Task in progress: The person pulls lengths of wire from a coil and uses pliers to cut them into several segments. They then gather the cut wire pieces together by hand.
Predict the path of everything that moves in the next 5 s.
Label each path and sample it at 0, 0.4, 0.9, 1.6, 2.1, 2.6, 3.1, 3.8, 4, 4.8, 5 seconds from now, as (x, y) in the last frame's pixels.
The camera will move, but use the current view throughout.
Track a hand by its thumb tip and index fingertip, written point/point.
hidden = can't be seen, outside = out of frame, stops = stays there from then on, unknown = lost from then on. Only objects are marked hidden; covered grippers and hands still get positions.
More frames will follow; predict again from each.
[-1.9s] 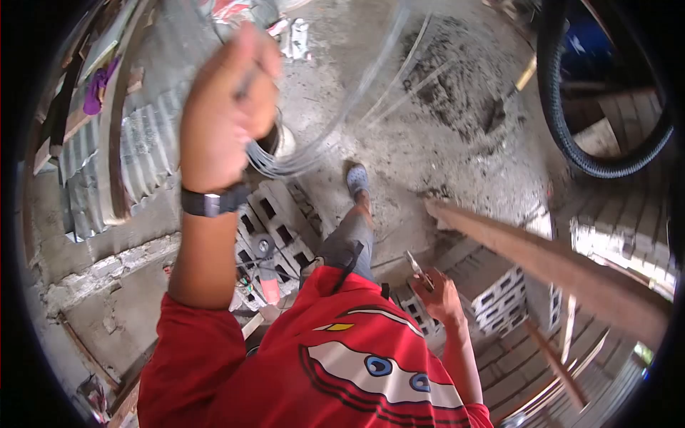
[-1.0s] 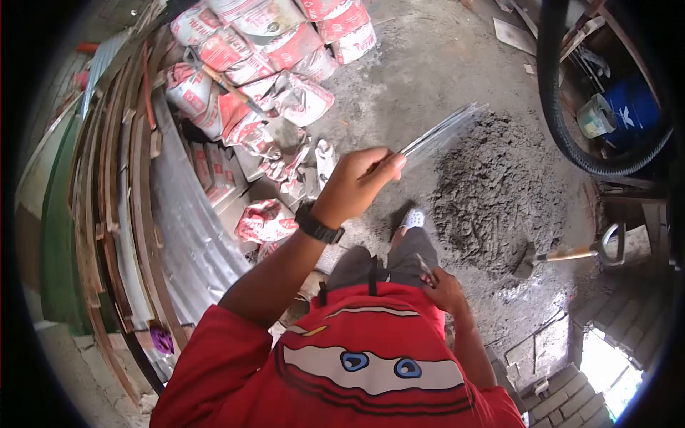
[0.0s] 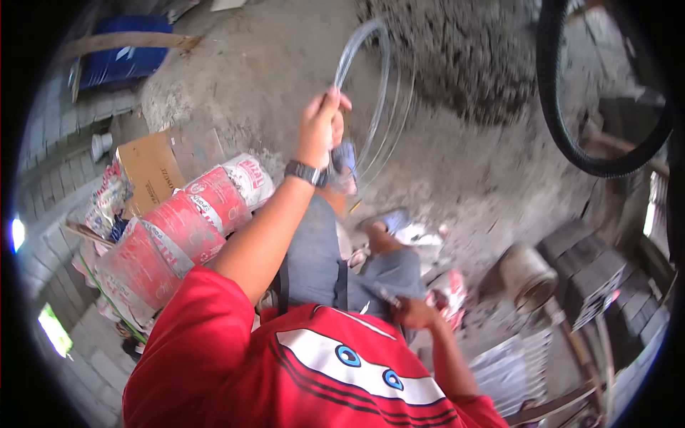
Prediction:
coil of silver wire: (366, 107) (387, 160) (359, 137) (361, 139) (351, 138) (354, 130) stops
metal pliers: (390, 299) (439, 212) (424, 171) (419, 171) (442, 207) (450, 239) (459, 246) (448, 230) (429, 220) (451, 239) (444, 233)
left hand: (334, 90)/(345, 107) (367, 119)/(373, 129) (330, 110)/(338, 121) (339, 121)/(345, 123) (324, 117)/(307, 116) (357, 137)/(353, 129) (377, 191)/(383, 178) (397, 203)/(401, 198) (393, 195)/(395, 190) (396, 149)/(395, 147) (386, 176)/(389, 171)
right hand: (396, 308)/(397, 303) (438, 202)/(435, 202) (417, 168)/(414, 169) (412, 177)/(418, 181) (426, 207)/(431, 202) (453, 239)/(458, 231) (467, 251)/(469, 240) (442, 225)/(446, 218) (421, 213)/(428, 209) (442, 232)/(446, 230) (435, 228)/(437, 224)

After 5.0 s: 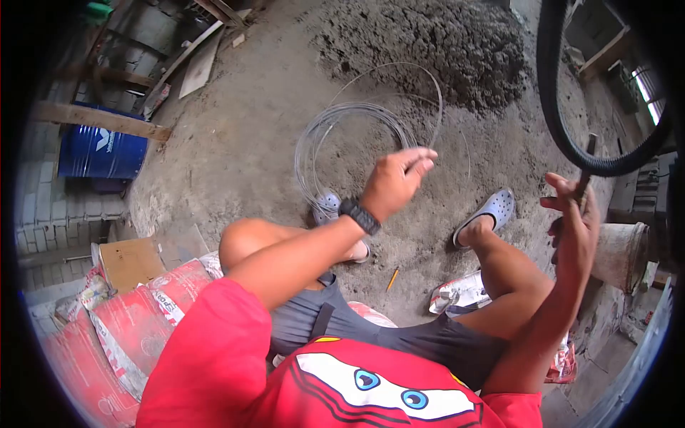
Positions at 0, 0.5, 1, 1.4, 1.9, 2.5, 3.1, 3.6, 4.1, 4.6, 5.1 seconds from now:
metal pliers: (582, 182) (545, 168) (423, 156) (437, 161) (462, 101) (540, 156) (411, 171) (539, 179) (576, 175) (442, 174) (409, 171)
left hand: (428, 160)/(430, 154) (372, 152)/(377, 146) (372, 155)/(381, 153) (373, 158)/(384, 157) (366, 144)/(360, 131) (371, 181)/(377, 179) (352, 42)/(362, 42) outside (370, 159)/(370, 159) (358, 138)/(364, 132) (362, 154)/(363, 150)
right hand: (565, 182)/(559, 182) (525, 164)/(522, 170) (415, 165)/(420, 163) (425, 168)/(435, 170) (437, 125)/(439, 108) (526, 139)/(528, 138) (393, 187)/(397, 174) (554, 154)/(542, 150) (598, 155)/(583, 150) (440, 193)/(422, 180) (404, 182)/(397, 172)

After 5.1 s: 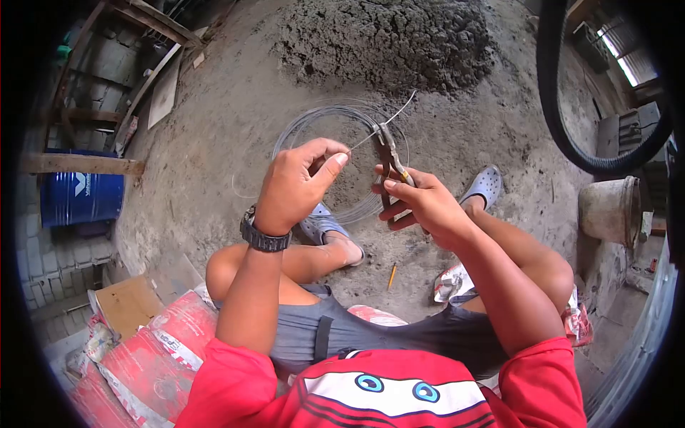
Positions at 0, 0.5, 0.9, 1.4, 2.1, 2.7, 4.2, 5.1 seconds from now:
metal pliers: (392, 166) (383, 173) (391, 167) (380, 175) (380, 174) (394, 180) (389, 179) (384, 192)
left hand: (340, 156)/(340, 152) (343, 158)/(349, 149) (341, 158)/(349, 144) (347, 160)/(348, 153) (346, 160)/(351, 151) (346, 164)/(341, 165) (350, 168)/(349, 166) (345, 169)/(347, 166)
right hand: (388, 178)/(379, 169) (389, 193)/(390, 190) (395, 187)/(397, 191) (393, 195)/(397, 197) (393, 195)/(397, 195) (393, 185)/(385, 196) (372, 197)/(379, 204) (378, 211)/(373, 203)

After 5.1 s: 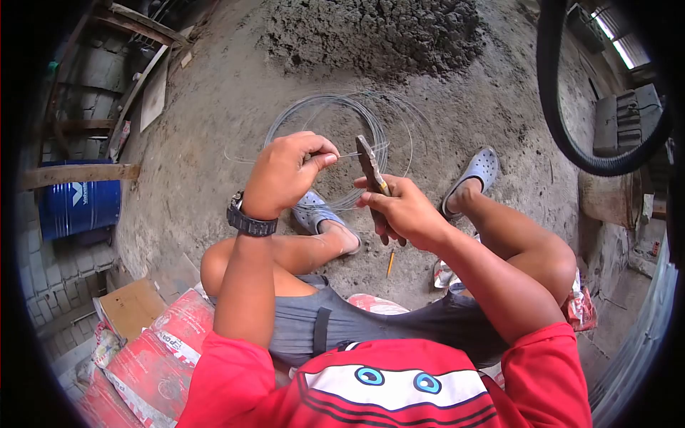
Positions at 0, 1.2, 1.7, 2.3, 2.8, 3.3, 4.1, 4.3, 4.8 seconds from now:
metal pliers: (372, 178) (408, 189) (422, 183) (378, 160) (376, 157) (377, 154) (377, 182) (398, 160) (384, 162)
left hand: (329, 156)/(331, 153) (314, 142)/(306, 145) (306, 132)/(301, 137) (333, 143)/(339, 136) (338, 143)/(343, 134) (338, 144)/(348, 131) (337, 150)/(337, 146) (337, 143)/(333, 144) (346, 151)/(343, 151)
right hand: (367, 197)/(363, 189) (401, 167)/(396, 182) (409, 167)/(401, 175) (375, 175)/(386, 183) (377, 175)/(390, 181) (380, 173)/(391, 179) (365, 183)/(367, 208) (387, 156)/(385, 175) (377, 167)/(391, 190)

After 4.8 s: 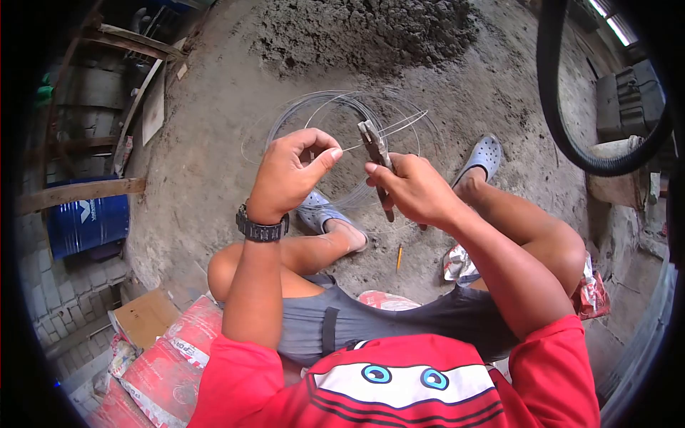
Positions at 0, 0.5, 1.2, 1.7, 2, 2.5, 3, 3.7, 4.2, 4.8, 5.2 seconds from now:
metal pliers: (378, 158) (383, 165) (370, 147) (391, 166) (386, 160) (372, 155) (397, 133) (362, 153) (367, 186) (415, 113) (375, 143)
left hand: (337, 150)/(334, 151) (335, 147)/(332, 149) (325, 142)/(324, 143) (306, 130)/(305, 131) (316, 133)/(315, 135) (320, 134)/(318, 135) (313, 134)/(311, 134) (326, 134)/(328, 131) (322, 141)/(316, 139) (311, 135)/(310, 136) (326, 144)/(323, 142)
right hand: (370, 163)/(387, 186) (369, 176)/(370, 171) (362, 168)/(377, 180) (376, 174)/(377, 185) (372, 179)/(370, 188) (373, 183)/(371, 183) (385, 148)/(389, 163) (369, 175)/(379, 174) (363, 188)/(361, 219) (405, 111)/(393, 122) (370, 157)/(383, 172)

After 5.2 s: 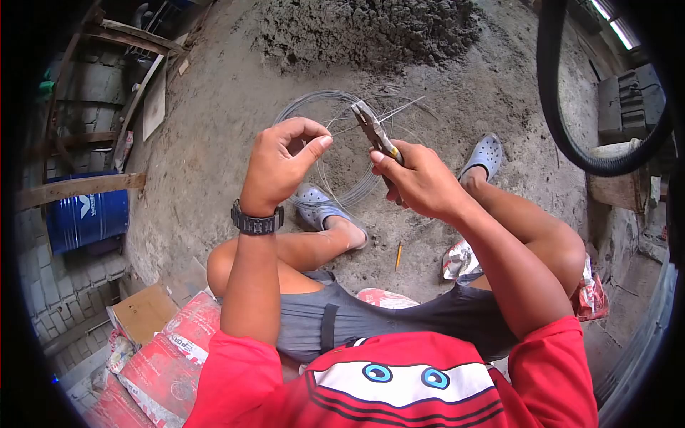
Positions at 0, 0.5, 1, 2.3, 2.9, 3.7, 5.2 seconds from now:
metal pliers: (378, 139) (376, 144) (378, 137) (382, 153) (399, 118) (366, 150) (379, 144)
left hand: (328, 139)/(326, 137) (324, 141)/(323, 138) (325, 141)/(323, 139) (321, 132)/(319, 132) (317, 127)/(315, 130) (332, 130)/(329, 131) (342, 145)/(337, 147)
right hand: (373, 153)/(385, 169) (369, 156)/(375, 171) (375, 154)/(384, 158) (375, 160)/(369, 163) (387, 132)/(399, 150) (367, 167)/(381, 172) (377, 157)/(396, 170)

